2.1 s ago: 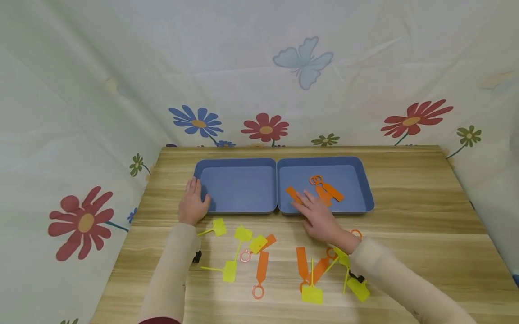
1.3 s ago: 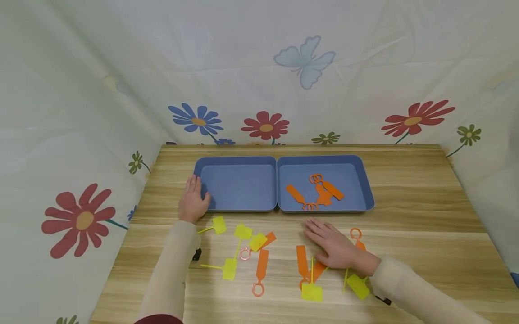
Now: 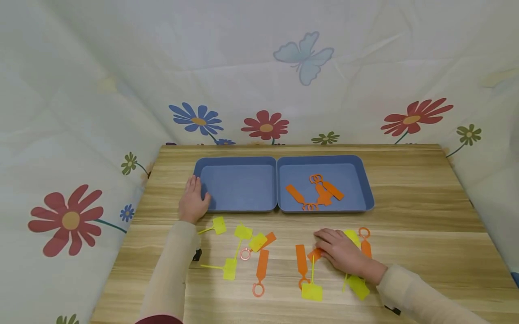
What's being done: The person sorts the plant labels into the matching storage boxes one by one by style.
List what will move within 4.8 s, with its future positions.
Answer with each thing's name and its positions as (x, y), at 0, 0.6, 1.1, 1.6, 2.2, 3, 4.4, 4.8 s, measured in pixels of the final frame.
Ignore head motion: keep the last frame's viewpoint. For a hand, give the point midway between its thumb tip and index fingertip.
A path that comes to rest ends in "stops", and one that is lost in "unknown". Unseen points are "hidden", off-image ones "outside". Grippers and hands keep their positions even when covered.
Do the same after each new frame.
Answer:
orange ring-top plant label: (318, 254) (318, 253) (323, 251) (331, 248) (326, 226) (314, 190) stops
right hand: (311, 248) (312, 246) (315, 247) (319, 241) (316, 219) (308, 184) (309, 190) (311, 189)

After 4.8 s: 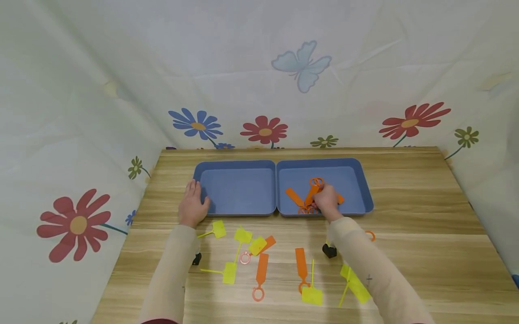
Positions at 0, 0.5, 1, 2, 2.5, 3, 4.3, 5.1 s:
orange ring-top plant label: (302, 268) (302, 268) (302, 268) (302, 270) (303, 269) (300, 268) (300, 264) (301, 217)
right hand: (310, 192) (303, 188) (288, 216) (293, 253) (294, 254) (297, 253) (301, 247) (306, 209)

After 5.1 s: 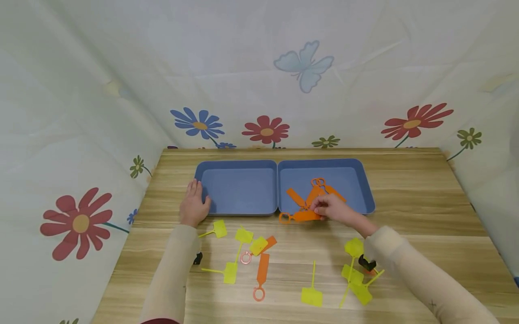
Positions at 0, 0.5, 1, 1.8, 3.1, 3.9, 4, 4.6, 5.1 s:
orange ring-top plant label: (302, 217) (313, 196) (320, 194) (323, 201) stops
right hand: (307, 210) (318, 195) (326, 195) (328, 201) (331, 202) (350, 225) (351, 227) (359, 245) (362, 249)

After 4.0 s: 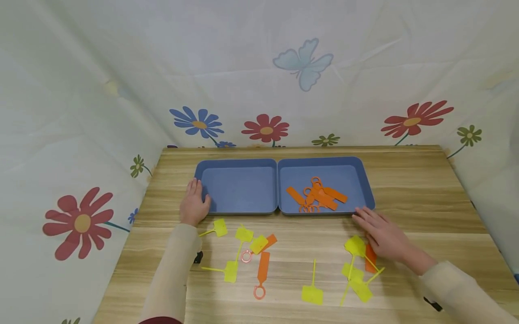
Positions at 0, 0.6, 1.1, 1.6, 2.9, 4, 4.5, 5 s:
orange ring-top plant label: (371, 254) (371, 255) (373, 254) (374, 255) (374, 253) (406, 239) (389, 204) (356, 180)
right hand: (351, 225) (359, 243) (362, 247) (362, 245) (366, 250) (399, 231) (383, 197) (350, 178)

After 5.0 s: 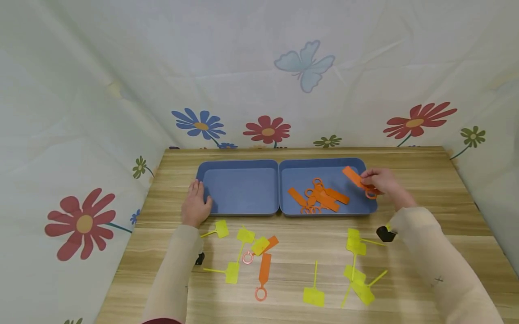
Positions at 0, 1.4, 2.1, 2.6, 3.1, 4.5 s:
orange ring-top plant label: (358, 181) (344, 194) stops
orange ring-top plant label: (264, 248) (264, 248) (264, 248) (264, 248) (264, 248) (283, 251)
right hand: (352, 179) (344, 194) (326, 179) (286, 204) (271, 237) (290, 245)

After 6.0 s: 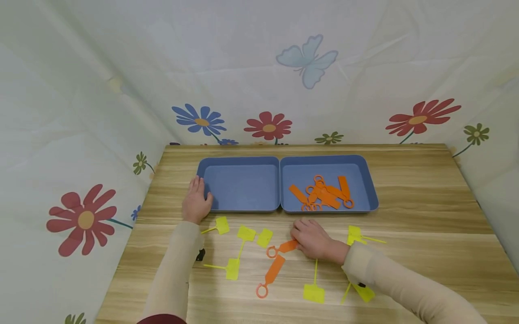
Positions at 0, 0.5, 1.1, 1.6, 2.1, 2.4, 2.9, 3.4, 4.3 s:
orange ring-top plant label: (285, 247) (286, 246) (292, 242) (297, 207) (321, 183) (331, 184) (337, 191) stops
right hand: (291, 241) (290, 241) (295, 239) (300, 211) (319, 188) (330, 189) (336, 194) (339, 195) (295, 199)

